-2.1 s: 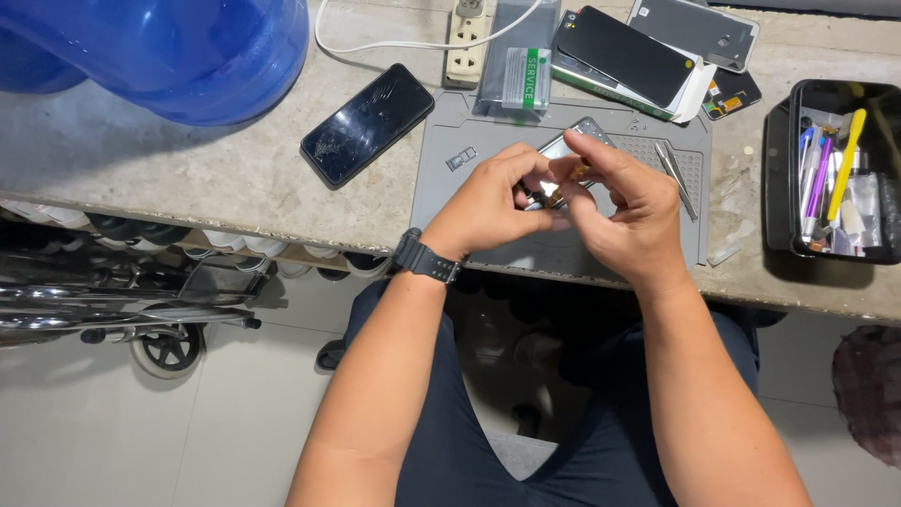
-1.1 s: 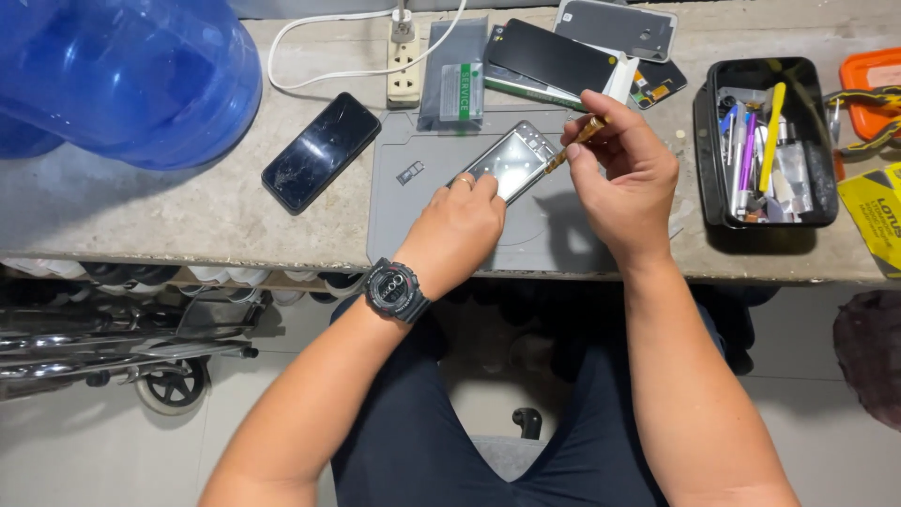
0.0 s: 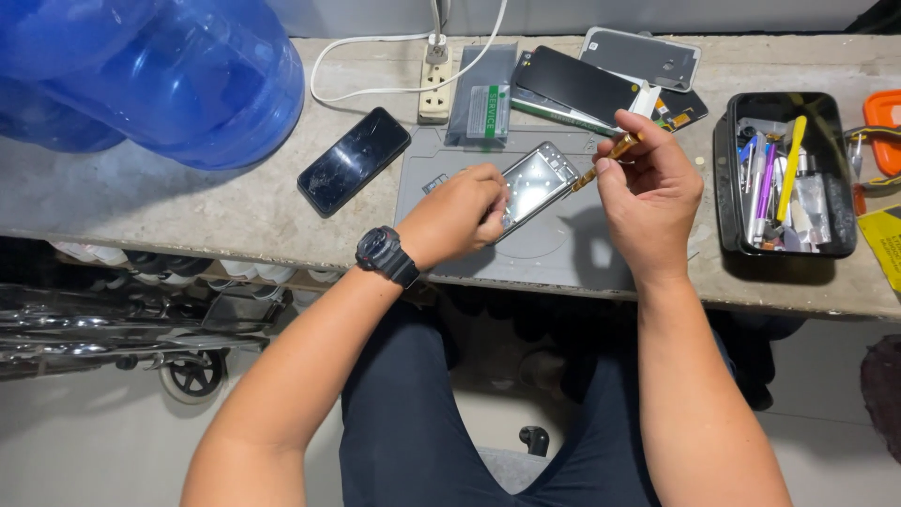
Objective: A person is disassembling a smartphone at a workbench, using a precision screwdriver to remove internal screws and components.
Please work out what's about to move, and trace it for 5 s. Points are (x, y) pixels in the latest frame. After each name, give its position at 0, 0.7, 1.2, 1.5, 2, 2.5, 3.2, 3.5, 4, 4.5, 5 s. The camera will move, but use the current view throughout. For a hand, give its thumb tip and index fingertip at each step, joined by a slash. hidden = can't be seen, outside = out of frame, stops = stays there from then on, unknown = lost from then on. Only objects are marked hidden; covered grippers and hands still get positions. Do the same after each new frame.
opened smartphone without back cover: (524, 193) (546, 194) (546, 194) (530, 185) (528, 182) (539, 173) (543, 194) (531, 198) (511, 199) (497, 202) (496, 207)
gold precision screwdriver: (598, 166) (670, 147) (660, 149) (626, 147) (630, 142) (620, 139) (622, 137) (624, 137) (619, 143) (585, 161) (567, 158)
left hand: (500, 211)/(488, 218) (590, 140)/(583, 147) (567, 135)/(570, 133) (523, 227)/(512, 168) (528, 218)/(513, 160) (519, 167)/(525, 159) (526, 193)/(511, 186) (517, 196)/(500, 189) (497, 182)/(511, 185) (523, 235)/(519, 177) (525, 242)/(518, 184)
right hand: (602, 160)/(620, 115) (680, 137)/(718, 93) (665, 143)/(692, 100) (621, 152)/(632, 102) (638, 129)/(666, 85) (620, 142)/(615, 106) (619, 139)/(619, 109) (619, 140)/(619, 108) (615, 130)/(628, 104) (587, 149)/(603, 107) (570, 149)/(581, 117)

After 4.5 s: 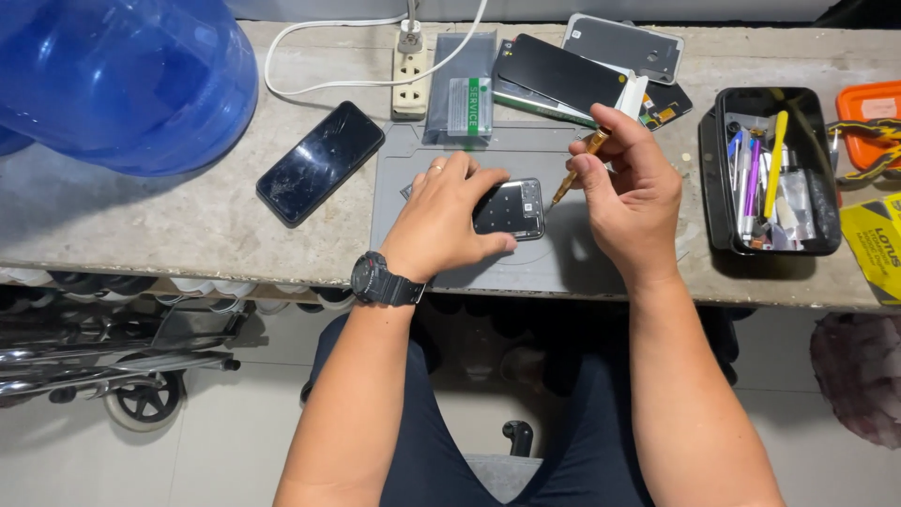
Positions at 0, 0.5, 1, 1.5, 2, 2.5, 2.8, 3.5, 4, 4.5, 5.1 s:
gold precision screwdriver: (579, 166) (560, 164) (548, 161) (534, 157) (536, 155) (534, 156) (536, 153) (539, 156) (532, 156) (527, 153) (529, 159)
left hand: (511, 244)/(504, 182) (513, 251)/(502, 189) (514, 254)/(502, 187) (531, 176)/(541, 180) (541, 182)/(528, 169) (540, 184)/(523, 178) (538, 175)/(538, 172) (536, 175)/(539, 166) (533, 176)/(535, 172) (545, 176)/(539, 162) (528, 178)/(522, 167)
right hand: (580, 154)/(598, 109) (562, 154)/(575, 119) (549, 151)/(559, 116) (519, 150)/(525, 122) (522, 151)/(526, 115) (523, 153)/(526, 118) (537, 152)/(529, 115) (524, 157)/(529, 120) (526, 153)/(523, 119) (533, 152)/(517, 108) (519, 158)/(520, 115)

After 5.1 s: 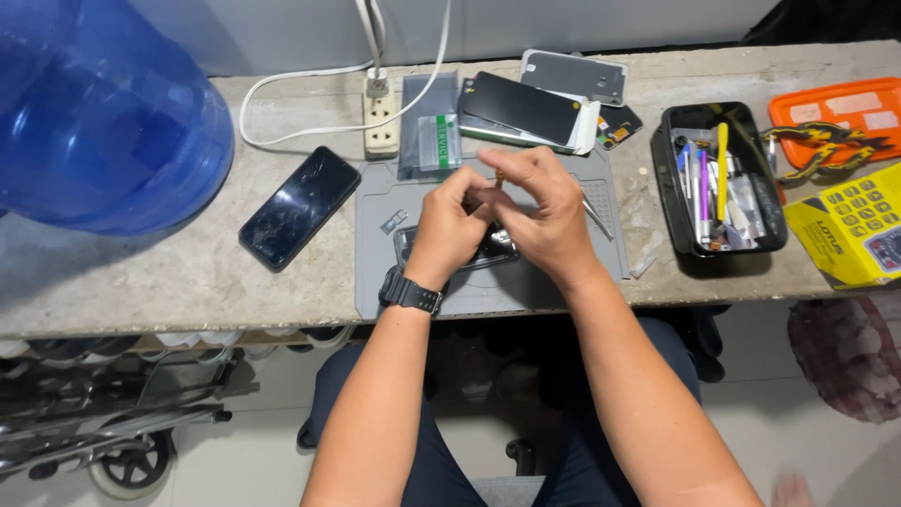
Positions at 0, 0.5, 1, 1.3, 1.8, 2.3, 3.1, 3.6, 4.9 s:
gold precision screwdriver: (497, 187) (498, 192) (481, 192) (487, 174) (496, 178) (497, 186) (491, 187) (478, 185) (444, 167)
silver metal tweezers: (771, 155) (771, 155) (771, 155) (771, 155) (771, 155) (798, 136) (798, 150) (615, 145) (531, 194)
left hand: (499, 204)/(492, 194) (494, 207)/(500, 200) (489, 207)/(480, 205) (488, 201)/(497, 195) (501, 199)/(509, 190) (516, 205)/(503, 200) (515, 204)/(495, 204) (511, 198)/(478, 201) (485, 167)/(462, 193)
right hand: (487, 188)/(483, 150) (515, 189)/(506, 154) (490, 198)/(490, 186) (502, 191)/(499, 163) (500, 191)/(498, 168) (830, 139)/(827, 128) (833, 111)/(833, 112) (615, 150)/(612, 120) (515, 202)/(517, 195)

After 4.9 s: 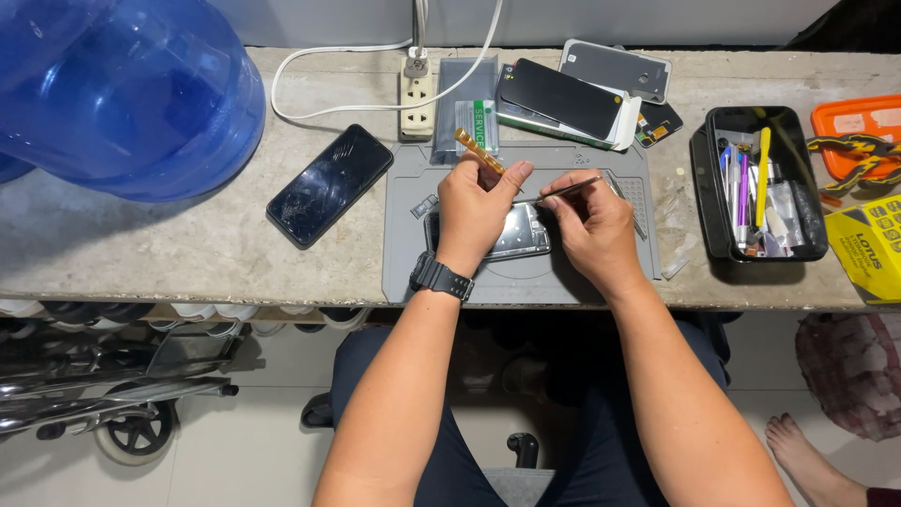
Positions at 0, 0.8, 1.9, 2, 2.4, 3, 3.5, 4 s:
gold precision screwdriver: (483, 156) (456, 159) (557, 179) (558, 179) (555, 181) (544, 187) (527, 204) (542, 197)
silver metal tweezers: (566, 190) (575, 127) (627, 197) stops
left hand: (525, 160)/(498, 184) (498, 153)/(488, 159) (546, 202)/(555, 201) (544, 204)/(554, 202) (541, 200)/(554, 197) (542, 206)/(542, 200) (526, 213)/(521, 215) (533, 214)/(539, 216)
right hand: (552, 197)/(555, 190) (558, 139)/(562, 130) (549, 184)/(557, 140) (550, 184)/(560, 142) (546, 182)/(556, 145) (549, 192)/(540, 160) (545, 200)/(541, 167) (552, 198)/(556, 167)

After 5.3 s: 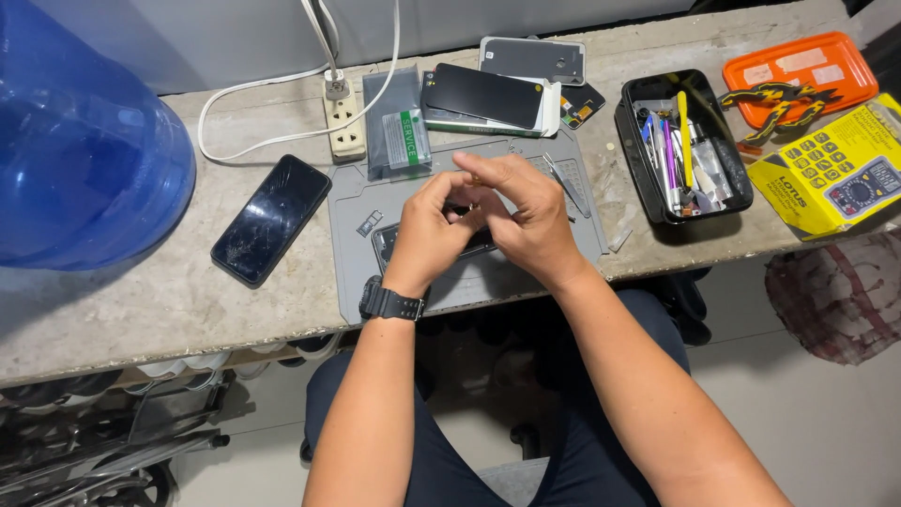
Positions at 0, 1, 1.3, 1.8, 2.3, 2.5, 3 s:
gold precision screwdriver: (469, 190) (448, 186) (423, 177) (417, 174) (417, 174) (417, 174) (402, 177)
silver metal tweezers: (566, 184) (531, 182) (533, 186) (534, 182) (512, 194) (512, 194) (517, 153)
left hand: (491, 208)/(480, 192) (483, 196)/(453, 201) (465, 182)/(440, 191) (461, 179)/(437, 192) (462, 179)/(438, 192) (463, 179)/(438, 192) (442, 172)/(428, 180)
right hand: (475, 187)/(459, 160) (534, 193)/(519, 176) (530, 182)/(522, 151) (510, 197)/(511, 179) (489, 211)/(489, 197) (485, 211)/(484, 199) (493, 166)/(497, 155)

